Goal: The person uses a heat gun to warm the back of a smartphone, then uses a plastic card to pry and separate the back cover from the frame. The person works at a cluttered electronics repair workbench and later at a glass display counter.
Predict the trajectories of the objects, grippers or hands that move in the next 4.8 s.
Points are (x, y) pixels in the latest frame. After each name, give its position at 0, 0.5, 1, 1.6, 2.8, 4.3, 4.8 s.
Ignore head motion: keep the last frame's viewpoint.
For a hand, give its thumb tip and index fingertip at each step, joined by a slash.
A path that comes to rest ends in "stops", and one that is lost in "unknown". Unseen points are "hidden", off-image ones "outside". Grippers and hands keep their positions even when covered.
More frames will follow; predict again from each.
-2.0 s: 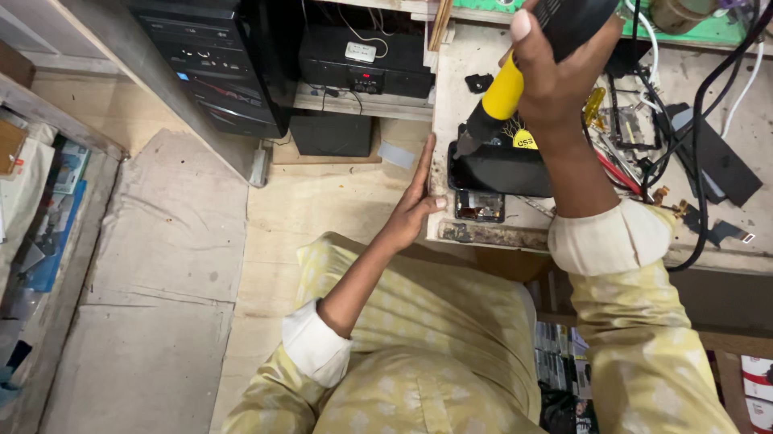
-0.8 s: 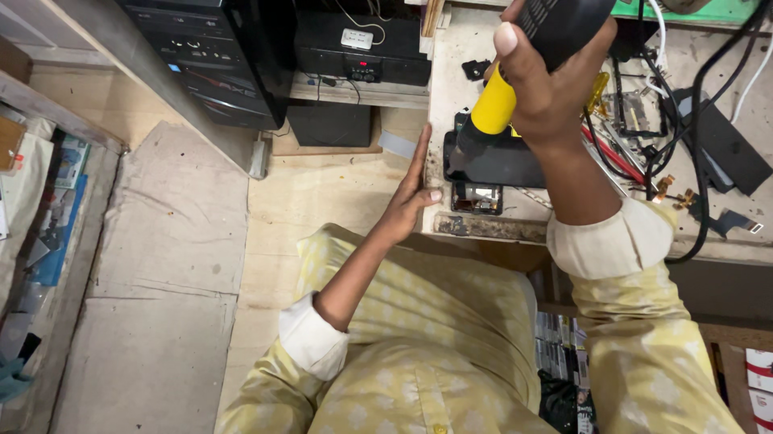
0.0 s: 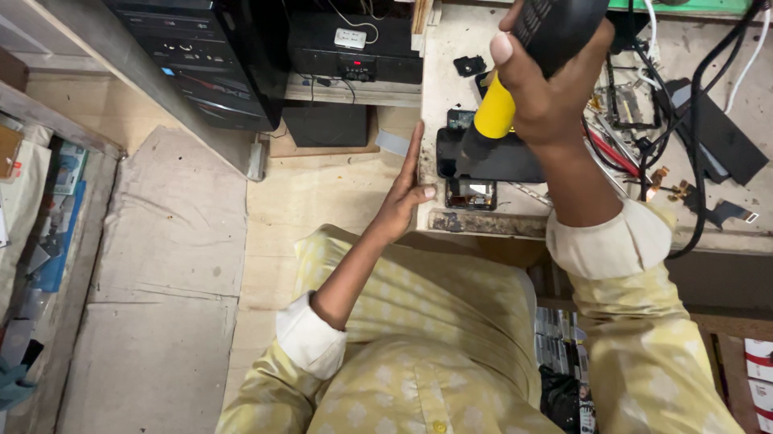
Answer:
black and yellow heat gun: (519, 72) (534, 72) (548, 73) (560, 74) (582, 80) (622, 89) (632, 83)
right hand: (501, 44)/(553, 10) (515, 40)/(572, 5) (533, 44)/(591, 6) (550, 41)/(604, 15) (580, 57)/(633, 27) (615, 55)/(686, 35) (631, 46)/(712, 13)

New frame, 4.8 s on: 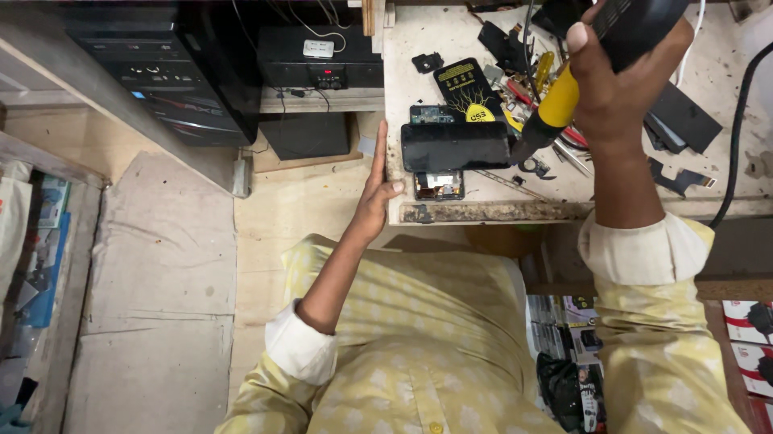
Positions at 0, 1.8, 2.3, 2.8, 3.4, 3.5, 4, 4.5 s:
black and yellow heat gun: (582, 65) hidden (515, 25) (488, 32) (469, 28) (467, 29) (464, 35) (463, 37)

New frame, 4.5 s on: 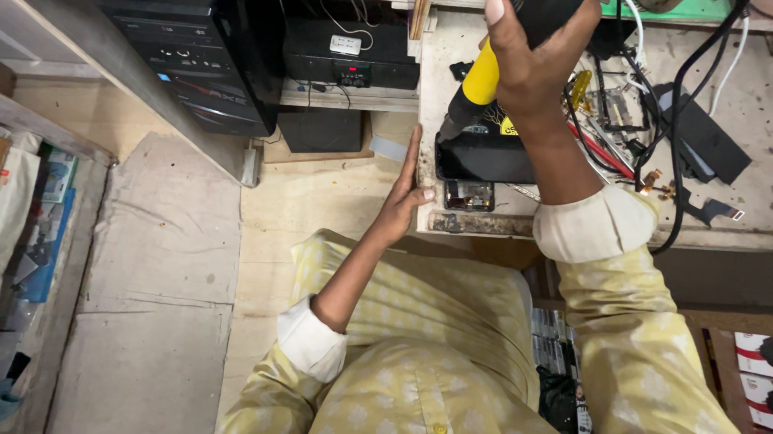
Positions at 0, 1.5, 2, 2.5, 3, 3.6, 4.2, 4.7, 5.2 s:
black and yellow heat gun: (505, 48) (502, 70) (504, 74) (511, 78) (524, 82) (523, 86) (533, 88) (545, 89) (557, 88)
right hand: (495, 17)/outside (489, 37)/(537, 5) (490, 44)/(535, 9) (500, 52)/(549, 10) (507, 50)/(561, 7) (508, 57)/(569, 14) (516, 56)/(579, 19) (528, 59)/(587, 28) (545, 61)/(608, 32)

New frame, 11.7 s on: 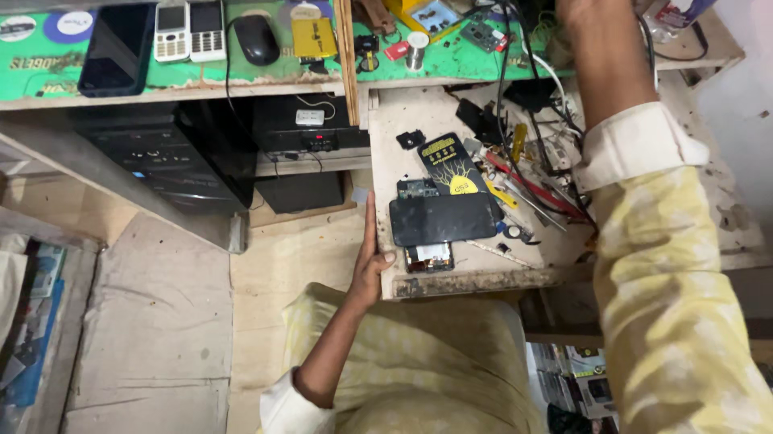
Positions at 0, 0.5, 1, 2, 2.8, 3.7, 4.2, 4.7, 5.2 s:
black smartphone: (442, 218) (442, 218) (446, 214) (412, 222) (396, 261) (257, 272) outside outside outside
black card with yellow print: (453, 170) (453, 170) (453, 170) (453, 170) (465, 190) (502, 154) (254, 243) outside outside
left hand: (393, 257)/(370, 193) (399, 254)/(376, 184) (390, 256)/(359, 211) (401, 274)/(384, 213) (351, 263)/(368, 222) (108, 295)/(282, 225) outside outside outside

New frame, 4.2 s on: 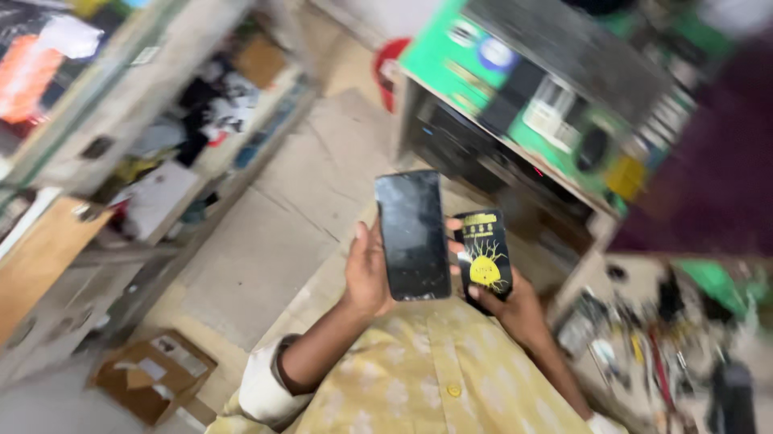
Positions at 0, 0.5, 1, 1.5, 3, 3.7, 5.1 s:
black smartphone: (413, 235) (243, 206) (134, 119) (68, 86) outside outside (12, 37)
black card with yellow print: (484, 259) (362, 153) outside hidden outside outside outside
left hand: (355, 222)/(420, 193) (169, 208)/(237, 159) (59, 150)/(106, 85) outside/(32, 49) outside outside outside
right hand: (474, 294)/(479, 276) (367, 193)/(366, 189) outside outside outside outside outside

